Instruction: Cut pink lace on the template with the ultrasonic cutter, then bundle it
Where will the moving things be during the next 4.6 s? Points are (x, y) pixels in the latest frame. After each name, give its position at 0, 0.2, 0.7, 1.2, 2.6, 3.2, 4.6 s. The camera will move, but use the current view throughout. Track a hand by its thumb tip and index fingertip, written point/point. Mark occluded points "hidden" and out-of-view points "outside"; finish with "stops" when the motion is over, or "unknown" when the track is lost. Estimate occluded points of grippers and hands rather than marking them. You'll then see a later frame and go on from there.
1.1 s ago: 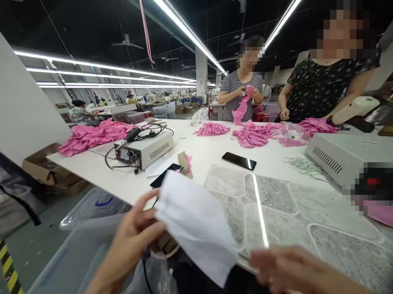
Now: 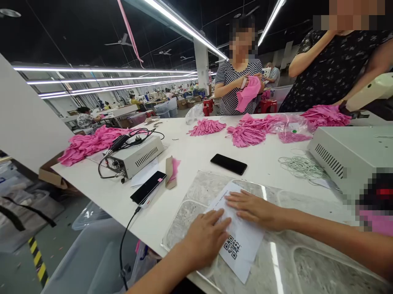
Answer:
black smartphone without a cable: (228, 164) (228, 163) (231, 165) (198, 185) (186, 208) (192, 202) (201, 239)
left hand: (227, 235)/(230, 219) (215, 231)/(218, 217) (202, 226)/(208, 214) (191, 188)/(199, 181) (164, 201)/(189, 196) (170, 194)/(195, 191) (184, 223)/(199, 219)
right hand: (234, 210)/(224, 201) (232, 174)/(228, 168) (232, 165)/(234, 162) (206, 204)/(200, 174) (200, 223)/(189, 196) (194, 192)/(189, 204) (193, 220)/(189, 211)

